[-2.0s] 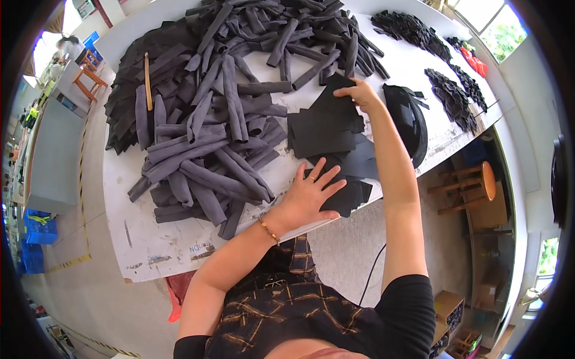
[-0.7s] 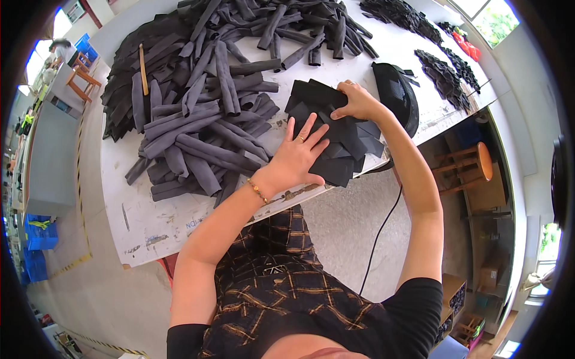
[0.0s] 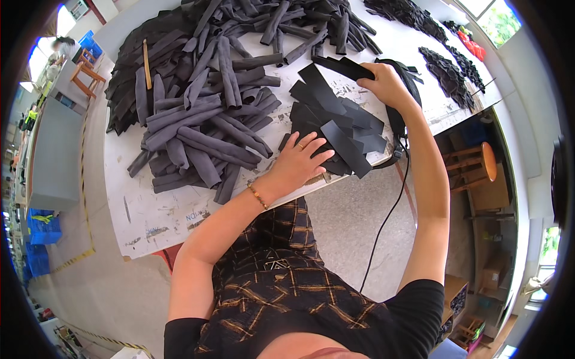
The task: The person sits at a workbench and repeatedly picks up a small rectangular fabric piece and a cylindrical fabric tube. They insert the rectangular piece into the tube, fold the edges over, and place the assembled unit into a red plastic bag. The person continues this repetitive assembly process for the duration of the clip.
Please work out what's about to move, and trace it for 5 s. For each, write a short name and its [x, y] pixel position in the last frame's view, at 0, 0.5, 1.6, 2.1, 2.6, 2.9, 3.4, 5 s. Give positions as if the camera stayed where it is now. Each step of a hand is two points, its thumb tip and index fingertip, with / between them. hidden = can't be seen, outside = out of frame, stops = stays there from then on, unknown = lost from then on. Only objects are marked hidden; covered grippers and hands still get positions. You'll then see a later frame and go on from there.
stack of black rectangular pieces: [340, 127] [338, 127] [325, 132] [333, 131] [322, 132] [329, 133] [316, 138] [330, 130]
gray fabric tube: [218, 147] [218, 147] [218, 147] [218, 147] [218, 147] [218, 147] [209, 138] [212, 142]
black rectangular piece: hidden hidden hidden hidden hidden hidden [325, 111] [277, 154]
left hand: [324, 171]/[333, 153] [322, 170]/[326, 131] [324, 171]/[323, 140] [323, 172]/[324, 140] [323, 182]/[325, 158] [240, 149]/[238, 156] [218, 146]/[214, 148] [226, 147]/[230, 133]
right hand: [362, 83]/[359, 70] [324, 155]/[324, 126] [323, 107]/[330, 100] [349, 72]/[351, 66] [335, 124]/[335, 107] [334, 127]/[331, 124] [329, 123]/[332, 109] [258, 159]/[258, 155]

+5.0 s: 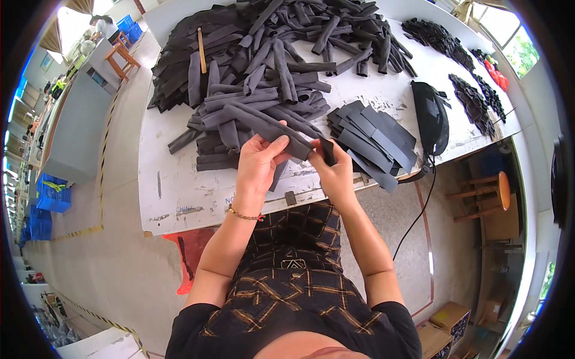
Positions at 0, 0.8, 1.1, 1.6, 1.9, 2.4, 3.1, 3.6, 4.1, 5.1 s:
gray fabric tube: [270, 129] [266, 124] [283, 125] [294, 130] [278, 123] [263, 138] [247, 129] [258, 139] [266, 144] [265, 155]
black rectangular piece: [327, 151] [341, 154] [341, 153] [343, 153] [329, 147] [315, 157] [305, 158] [311, 163] hidden hidden
left hand: [283, 136]/[286, 124] [269, 118]/[284, 114] [288, 119]/[300, 116] [299, 124]/[307, 118] [302, 129]/[305, 110] [302, 135]/[311, 133] [274, 124]/[292, 118] [286, 136]/[306, 132] [295, 144]/[317, 142] [267, 143]/[290, 129]
right hand: [309, 152]/[310, 149] [331, 174]/[336, 137] [338, 167]/[337, 143] [347, 166]/[341, 138] [328, 159]/[339, 128] [317, 171]/[319, 161] [319, 178]/[318, 165] [314, 171]/[316, 166] [319, 171]/[319, 168] [313, 164]/[319, 163]

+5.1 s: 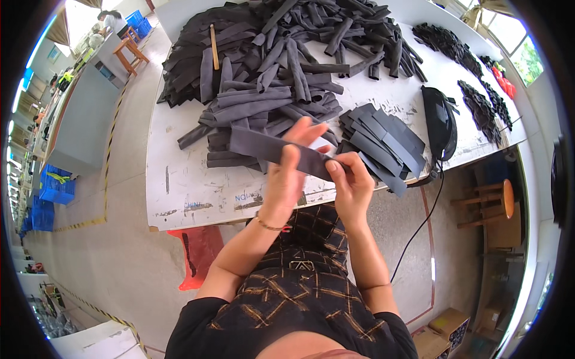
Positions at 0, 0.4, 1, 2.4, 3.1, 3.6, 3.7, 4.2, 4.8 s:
gray fabric tube: [283, 153] [288, 161] [297, 197] stops
gray fabric tube: hidden hidden hidden [277, 119] [299, 137] [317, 143] [310, 145] [263, 136] [267, 139]
black rectangular piece: hidden hidden hidden [355, 135] [356, 167] [374, 173] [369, 174] [327, 166] hidden
left hand: [284, 141]/[307, 128] [259, 145]/[271, 137] [270, 172]/[266, 171] [276, 120]/[287, 116] [306, 136]/[310, 120] [331, 151]/[325, 117] [335, 155]/[324, 115] [311, 135]/[322, 132] [315, 143]/[321, 142]
right hand: [328, 165]/[333, 164] [331, 163]/[336, 163] [332, 183]/[337, 181] [353, 144]/[363, 134] [361, 182]/[361, 162] [374, 180]/[373, 163] [367, 180]/[373, 158] [328, 179]/[337, 165] [323, 171]/[323, 166]

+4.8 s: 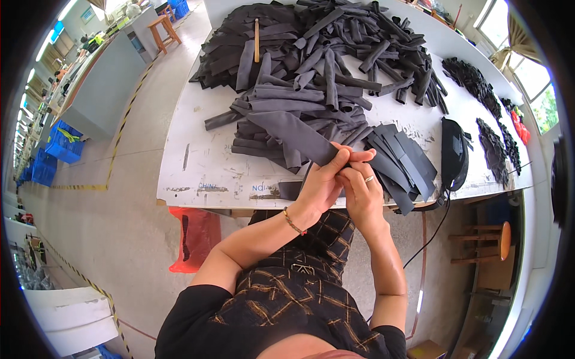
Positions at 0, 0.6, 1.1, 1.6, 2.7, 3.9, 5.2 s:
gray fabric tube: [298, 136] [298, 141] [291, 139] [292, 143] [305, 139] [343, 208] [337, 189]
left hand: [343, 148]/[348, 149] [326, 133]/[341, 133] [325, 131]/[339, 129] [312, 126]/[326, 123] [291, 125]/[321, 110] [319, 145]/[314, 141] [319, 129]/[327, 131]
right hand: [344, 176]/[345, 171] [354, 175]/[359, 173] [344, 172]/[348, 169] [348, 175]/[353, 174] [351, 164]/[355, 163] [375, 196]/[374, 198] [421, 177]/[417, 169]

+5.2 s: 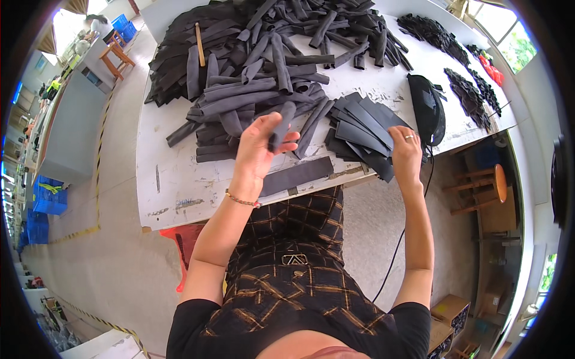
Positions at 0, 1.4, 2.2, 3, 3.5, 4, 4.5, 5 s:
gray fabric tube: [281, 126] [301, 118] [245, 122] [263, 134] [258, 139] [255, 134] [276, 138] [279, 141]
black rectangular piece: [382, 127] [346, 149] [318, 151] hidden hidden hidden hidden hidden
left hand: [274, 117]/[283, 117] [323, 134]/[303, 113] [299, 122]/[313, 115] [289, 128]/[307, 123] [296, 135]/[313, 130] [283, 125]/[303, 117] [242, 124]/[257, 113] [238, 130]/[244, 123]
right hand: [395, 139]/[390, 131] [350, 159]/[355, 141] [325, 168]/[334, 155] [321, 163]/[325, 160] [313, 161]/[316, 157] [303, 156]/[311, 150] [317, 146]/[322, 143] [330, 137]/[327, 137]

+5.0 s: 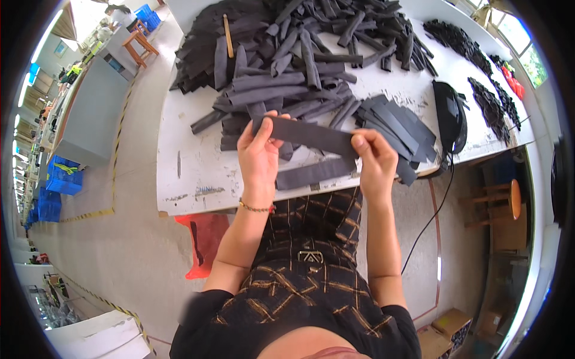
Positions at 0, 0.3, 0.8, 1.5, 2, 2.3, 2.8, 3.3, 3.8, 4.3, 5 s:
gray fabric tube: [307, 136] [318, 168] [315, 174] stops
gray fabric tube: hidden hidden [258, 121] [249, 86] [274, 99] [274, 98] [288, 102] [280, 106] [252, 106] [261, 104] [274, 116]
black rectangular piece: hidden hidden [380, 135] [384, 115] [376, 116] [340, 137] [332, 127] [329, 131] [318, 142] [317, 144] [325, 152]
left hand: [266, 122]/[272, 115] [283, 161]/[280, 153] [280, 137]/[265, 143] [264, 109]/[274, 97] [278, 104]/[294, 98] [285, 100]/[297, 102] [301, 109]/[310, 106] [314, 119]/[312, 105] [301, 112]/[316, 110] [301, 114]/[314, 111] [283, 106]/[300, 100]
right hand: [356, 136]/[353, 135] [355, 155]/[355, 153] [390, 145]/[393, 142] [391, 131]/[389, 124] [377, 128]/[383, 121] [344, 152]/[348, 126] [351, 145]/[340, 121] [332, 143]/[334, 117] [324, 161]/[329, 145] [322, 165]/[326, 153] [328, 162]/[330, 155]

